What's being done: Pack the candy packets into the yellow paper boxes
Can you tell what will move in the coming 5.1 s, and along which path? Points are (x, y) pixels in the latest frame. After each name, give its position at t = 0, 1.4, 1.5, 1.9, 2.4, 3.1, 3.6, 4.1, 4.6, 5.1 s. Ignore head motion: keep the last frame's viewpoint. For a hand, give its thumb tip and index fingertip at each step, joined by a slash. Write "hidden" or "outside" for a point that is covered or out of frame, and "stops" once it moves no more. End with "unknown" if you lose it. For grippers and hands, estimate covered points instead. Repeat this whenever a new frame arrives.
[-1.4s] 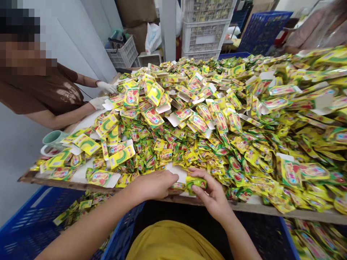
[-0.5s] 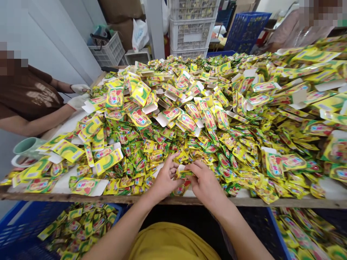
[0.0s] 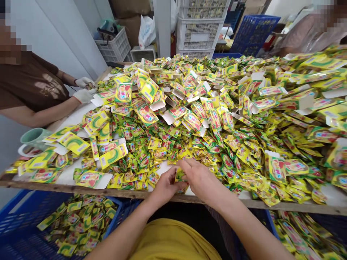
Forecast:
yellow paper candy box: (181, 183) (179, 182) (180, 182) (179, 181) (177, 182) (108, 222) hidden hidden hidden hidden
yellow paper candy box: (113, 155) (113, 155) (113, 155) (113, 155) (113, 155) (113, 155) (112, 154) (119, 147) (142, 172) (172, 180)
bunch of green and yellow candy packets: hidden hidden hidden hidden hidden hidden (160, 152) (162, 155) (164, 155) (182, 166)
left hand: (189, 184)/(187, 171) (177, 175)/(184, 172) (177, 176)/(184, 172) (178, 169)/(179, 165) (180, 179)/(183, 173) (114, 209)/(119, 202) (111, 161)/(109, 150) (119, 152)/(115, 141) (140, 170)/(144, 164) (171, 174)/(174, 176)
right hand: (189, 176)/(181, 174) (187, 177)/(184, 175) (187, 176)/(186, 175) (182, 169)/(179, 168) (184, 178)/(181, 174) (174, 145)/(181, 144) (159, 155)/(161, 147) (158, 158)/(166, 151) (160, 157)/(167, 153) (188, 168)/(181, 164)

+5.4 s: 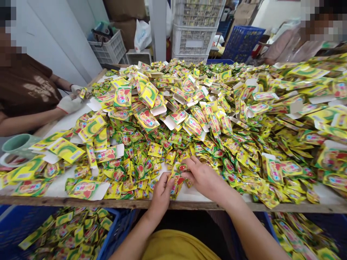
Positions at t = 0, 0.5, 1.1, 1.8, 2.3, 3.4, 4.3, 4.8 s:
bunch of green and yellow candy packets: (181, 169) (178, 178) (175, 177) hidden hidden hidden hidden hidden
left hand: (174, 178)/(176, 179) (182, 186)/(179, 181) (180, 184)/(180, 177) (176, 184)/(178, 175) (171, 176)/(172, 172) (175, 190)/(176, 179) (170, 179)/(173, 178) (172, 182)/(176, 179)
right hand: (186, 170)/(182, 167) (181, 173)/(175, 172) (178, 171)/(176, 176) (180, 176)/(178, 173) (176, 175)/(173, 173) (180, 187)/(178, 183) (178, 182)/(176, 184) (178, 183)/(177, 183)

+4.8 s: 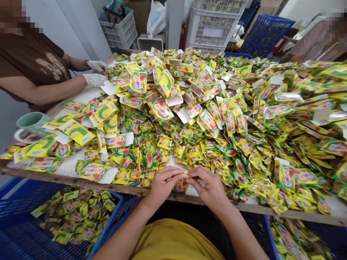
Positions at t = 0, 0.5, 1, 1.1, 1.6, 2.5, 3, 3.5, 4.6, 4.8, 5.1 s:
bunch of green and yellow candy packets: hidden hidden hidden hidden (156, 164) (166, 177) (170, 177) (182, 176) (208, 174) (195, 171) (188, 178)
left hand: (182, 176)/(186, 174) (182, 180)/(184, 170) (183, 181)/(185, 178) (179, 180)/(180, 174) (102, 214)/(105, 208) (159, 176)/(166, 174) (167, 184)/(169, 181) (186, 185)/(176, 176) (208, 171)/(204, 168) (202, 176)/(194, 168) (188, 183)/(186, 178)
right hand: (188, 178)/(187, 178) (188, 179)/(185, 177) (191, 175)/(187, 177) (191, 164)/(188, 166) (164, 169)/(153, 169) (170, 179)/(170, 174) (171, 181)/(171, 174) (183, 183)/(180, 175) (209, 174)/(208, 174) (201, 178)/(201, 180) (193, 184)/(189, 179)

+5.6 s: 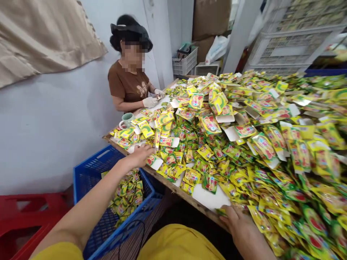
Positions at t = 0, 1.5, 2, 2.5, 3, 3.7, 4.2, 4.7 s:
yellow paper candy box: (151, 160) (221, 200) (224, 203) (226, 205) (224, 201) stops
left hand: (142, 161)/(154, 154) (231, 209)/(232, 199) (224, 196)/(232, 194) (228, 203)/(229, 196) (223, 189)/(224, 185) (225, 201)/(228, 193) (225, 202)/(231, 194) (227, 203)/(235, 201)
right hand: (224, 215)/(222, 212) (225, 199)/(224, 204) (239, 198)/(237, 196) (239, 209)/(236, 204) (232, 190)/(227, 186) (229, 201)/(231, 198) (233, 201)/(234, 197) (235, 204)/(232, 205)

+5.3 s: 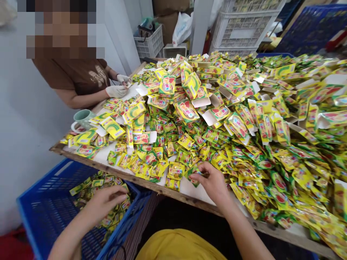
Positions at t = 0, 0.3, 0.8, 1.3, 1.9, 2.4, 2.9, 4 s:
bunch of green and yellow candy packets: (194, 173) (177, 171) (187, 173) (213, 191) (224, 175) (216, 186) hidden hidden
yellow paper candy box: (187, 110) (187, 110) (187, 110) (188, 107) (210, 187) (212, 193) stops
left hand: (126, 197)/(127, 197) (169, 172)/(172, 170) (183, 178)/(180, 174) (191, 106)/(179, 102) (209, 191)/(208, 183) (222, 196)/(218, 188) (212, 191)/(218, 184) (215, 192)/(218, 188)
right hand: (188, 172)/(195, 173) (175, 168)/(182, 171) (185, 175)/(189, 171) (214, 194)/(211, 192) (228, 179)/(225, 172) (224, 188)/(217, 188) (220, 193)/(216, 189) (219, 192)/(217, 190)

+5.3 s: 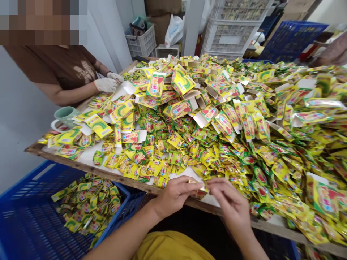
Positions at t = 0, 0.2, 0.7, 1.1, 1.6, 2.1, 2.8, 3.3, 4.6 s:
yellow paper candy box: (198, 189) (137, 200) hidden hidden hidden hidden hidden hidden hidden
bunch of green and yellow candy packets: hidden hidden (174, 166) (193, 174) (195, 177) (196, 194) (212, 170) hidden hidden
yellow paper candy box: (132, 136) (132, 136) (132, 136) (132, 136) (132, 136) (134, 136) (203, 179) (200, 185) (201, 190)
left hand: (193, 190)/(202, 182) (142, 188)/(148, 185) (148, 167)/(148, 167) (168, 171)/(167, 168) (198, 183)/(196, 176) (130, 137)/(137, 128) (206, 183)/(205, 169) (208, 189)/(205, 180) (199, 191)/(207, 186)
right hand: (209, 186)/(205, 185) (187, 166)/(175, 160) (175, 168)/(172, 161) (193, 177)/(187, 169) (197, 177)/(196, 167) (199, 192)/(195, 192) (212, 170)/(209, 169) (203, 182)/(200, 186) (211, 191)/(204, 184)

